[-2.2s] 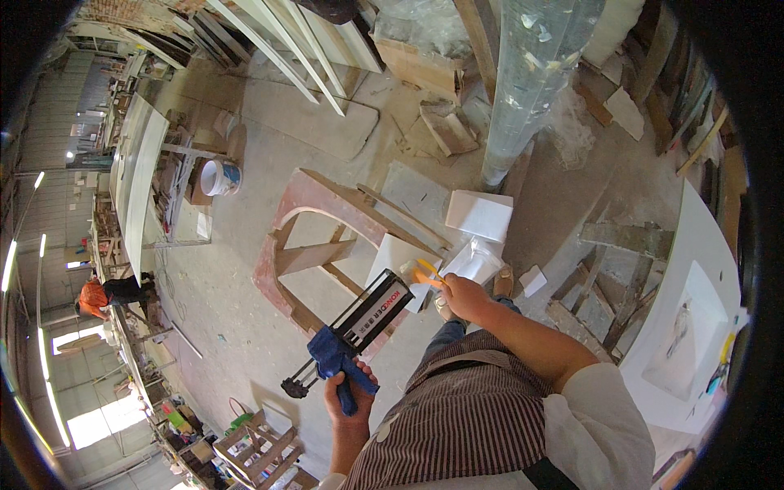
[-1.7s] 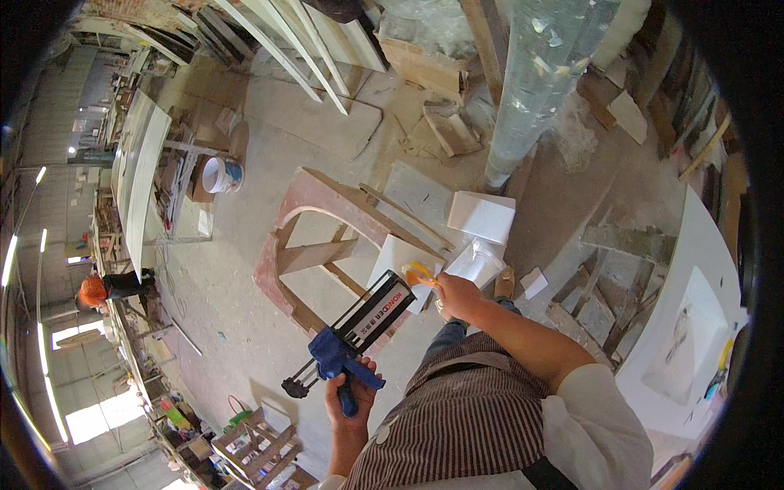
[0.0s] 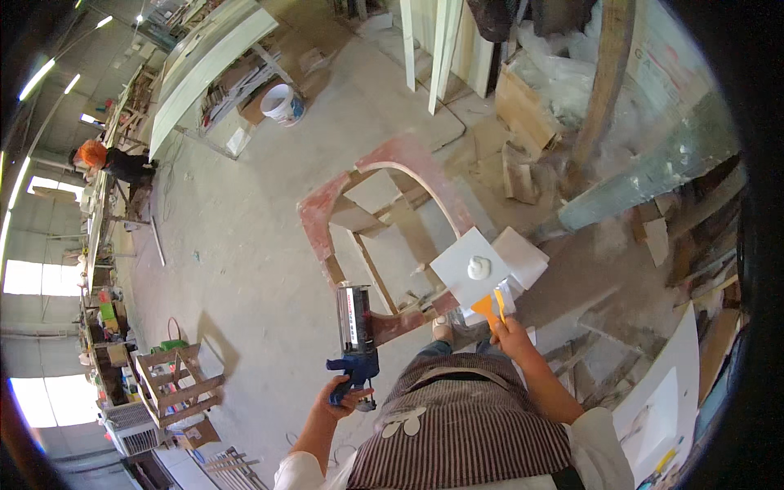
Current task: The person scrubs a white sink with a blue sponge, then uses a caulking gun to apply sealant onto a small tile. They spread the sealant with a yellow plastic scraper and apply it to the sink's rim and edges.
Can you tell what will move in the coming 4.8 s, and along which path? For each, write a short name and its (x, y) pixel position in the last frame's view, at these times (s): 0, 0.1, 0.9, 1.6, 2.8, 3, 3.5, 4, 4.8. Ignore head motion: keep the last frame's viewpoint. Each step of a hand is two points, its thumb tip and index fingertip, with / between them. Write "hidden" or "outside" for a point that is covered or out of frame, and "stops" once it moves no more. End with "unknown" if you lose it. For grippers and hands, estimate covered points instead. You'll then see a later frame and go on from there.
small white square tile: (472, 268) (472, 268) (472, 268) (516, 300) (569, 445) (564, 471) outside outside outside
orange plastic scraper: (489, 312) (489, 311) (512, 319) (542, 317) (553, 469) (554, 484) outside outside outside
yellow utility knife: (500, 301) (502, 302) (523, 310) hidden hidden (553, 453) hidden hidden hidden
left hand: (346, 378)/(362, 388) (346, 374)/(362, 384) (415, 299)/(416, 293) (483, 310)/(486, 288) (534, 449)/(549, 437) (533, 471)/(548, 459) outside outside outside
right hand: (497, 321)/(494, 325) (496, 321)/(494, 325) (520, 329)/(516, 323) (531, 341)/(526, 332) (545, 483)/(540, 475) outside/(545, 488) outside outside outside

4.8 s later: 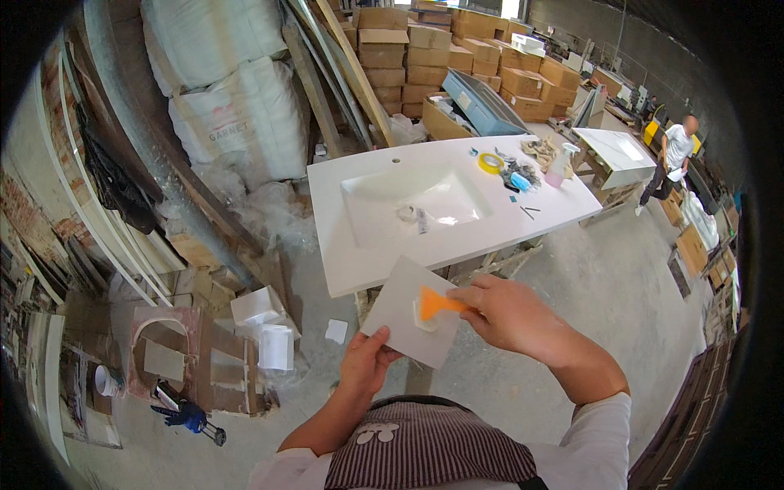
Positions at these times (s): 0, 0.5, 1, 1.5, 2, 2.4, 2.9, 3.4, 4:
small white square tile: (413, 311) (406, 317) (398, 314) (405, 315) (410, 339) (388, 325) (392, 324) (390, 323) (386, 319)
orange plastic scraper: (442, 304) (428, 303) (437, 312) (446, 330) (418, 344) (405, 326) (411, 327) (410, 315) (411, 306)
yellow utility knife: hidden hidden hidden (360, 334) (378, 343) hidden hidden hidden hidden
left hand: (384, 327)/(389, 316) (377, 334)/(382, 320) (372, 341)/(373, 326) (385, 354)/(379, 332) (395, 362)/(394, 346) (357, 350)/(365, 329) (363, 353)/(368, 331) (352, 342)/(366, 328) (349, 339)/(363, 328)
right hand: (472, 317)/(458, 303) (461, 318)/(445, 301) (467, 322)/(464, 321) (462, 329)/(454, 337) (448, 343)/(448, 336) (440, 332)/(427, 317) (444, 326)/(426, 313) (440, 320)/(424, 306) (437, 314)/(429, 307)

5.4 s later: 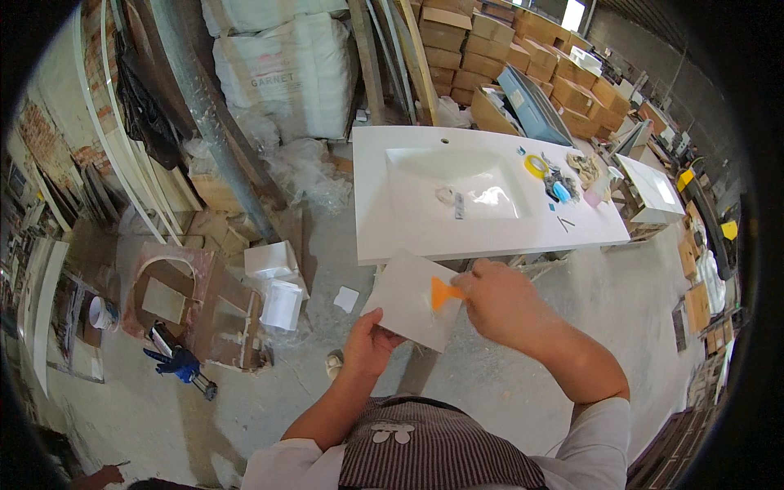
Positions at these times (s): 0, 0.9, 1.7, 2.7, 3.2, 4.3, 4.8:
small white square tile: (413, 300) (424, 299) (429, 298) (412, 297) (410, 294) (412, 302) (416, 302)
orange plastic scraper: (448, 292) (446, 299) (468, 303) (434, 285) (449, 292) (439, 305) (453, 301)
left hand: (377, 310)/(391, 298) (391, 315)/(403, 300) (401, 327)/(405, 310) (378, 318)/(388, 300) (383, 323)/(388, 303) stops
right hand: (475, 302)/(464, 288) (476, 311)/(464, 298) (480, 301)/(471, 303) (465, 302)/(449, 285) (468, 300)/(464, 299) (459, 310)/(451, 304) (472, 305)/(458, 291)

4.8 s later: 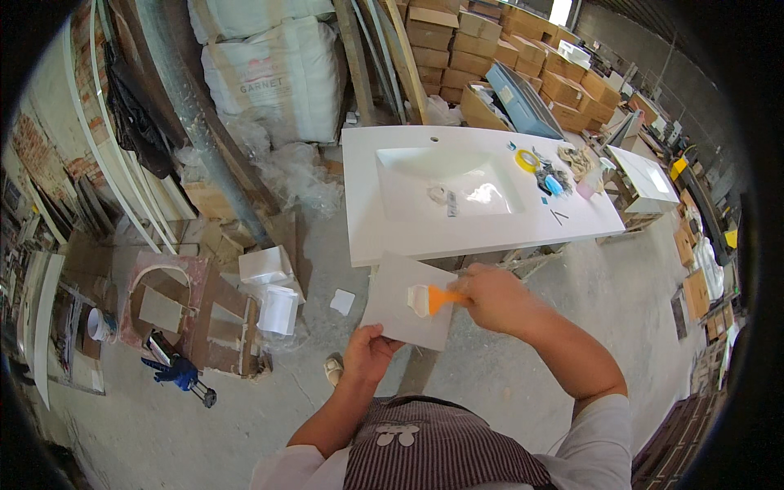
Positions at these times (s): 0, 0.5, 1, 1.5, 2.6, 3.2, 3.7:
small white square tile: (409, 301) (394, 292) (399, 294) (440, 315) (370, 221) (361, 216) (331, 232)
orange plastic scraper: (446, 298) (447, 315) (379, 315) (407, 331) (349, 239) (351, 236) (311, 239)
yellow utility knife: hidden hidden hidden hidden (406, 193) (386, 190) (398, 178)
left hand: (378, 326)/(387, 306) (371, 329)/(375, 305) (370, 326)/(381, 310) (393, 330)/(413, 319) (330, 237)/(345, 234) (334, 237)/(342, 234) (310, 238)/(314, 233)
right hand: (465, 301)/(451, 288) (462, 317)/(463, 329) (383, 358)/(382, 377) (436, 350)/(427, 341) (423, 191)/(418, 189) (408, 187)/(398, 189) (406, 180)/(398, 181)

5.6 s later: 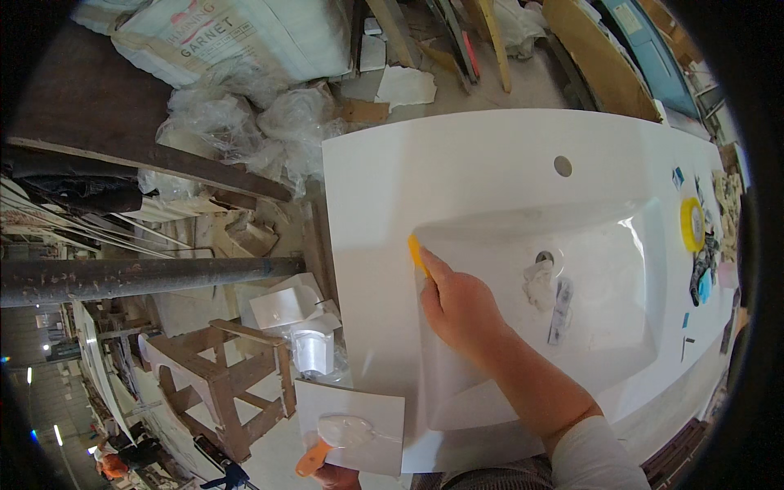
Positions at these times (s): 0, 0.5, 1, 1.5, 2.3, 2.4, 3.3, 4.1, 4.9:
small white square tile: hidden (350, 427) (336, 425) (347, 438) (446, 454) (448, 460) (517, 468) (546, 463) (538, 472)
orange plastic scraper: hidden (317, 452) (309, 454) (322, 467) (436, 489) outside outside outside outside
yellow utility knife: (419, 256) (414, 272) (418, 322) (476, 352) (471, 470) (472, 472) (603, 392) (502, 429) (574, 367)
right hand: (430, 291)/(428, 258) (424, 314)/(425, 276) (428, 365)/(429, 328) (495, 391)/(484, 358) (510, 470)/(489, 466) (510, 473)/(491, 468) (619, 390)/(604, 390) (519, 430)/(510, 437) (585, 374)/(589, 383)

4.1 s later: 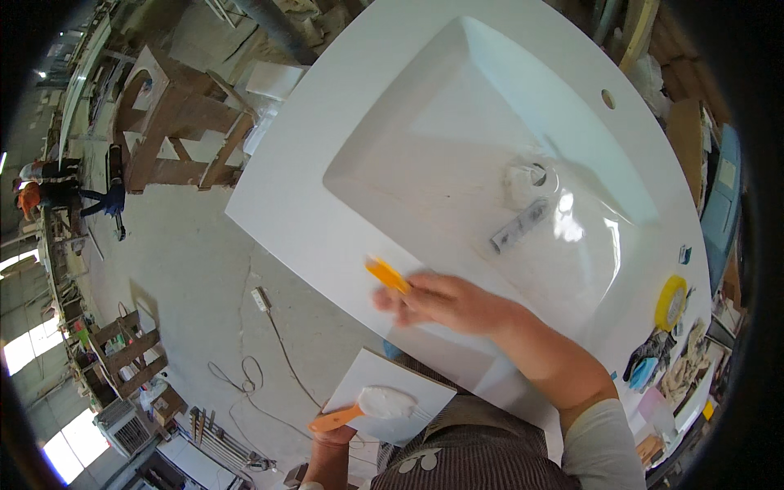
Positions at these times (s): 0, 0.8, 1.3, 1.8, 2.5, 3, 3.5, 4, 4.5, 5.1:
small white square tile: (387, 398) (370, 404) (381, 414) (379, 415) (409, 422) (436, 417) (473, 409) (464, 424) stops
orange plastic scraper: (347, 415) (327, 418) (338, 427) (336, 430) (366, 443) (399, 446) (440, 445) (429, 453) stops
yellow utility knife: (391, 278) (513, 275) (508, 319) (487, 308) (495, 318) (562, 367) (523, 421) (550, 351) (533, 344) (536, 349)
left hand: (328, 405)/(353, 385) (310, 413)/(335, 384) (323, 420)/(346, 398) (319, 424)/(347, 399) (362, 435)/(374, 407) (391, 441)/(406, 412) (423, 444)/(438, 417) stops
right hand: (408, 294)/(389, 302) (518, 294)/(513, 314) (529, 331)/(521, 323) (514, 324)/(498, 304) (523, 335)/(504, 316) (581, 382)/(572, 364) (549, 442)/(536, 424) (569, 361)/(560, 347) (556, 352)/(545, 341) (562, 357)/(547, 347)

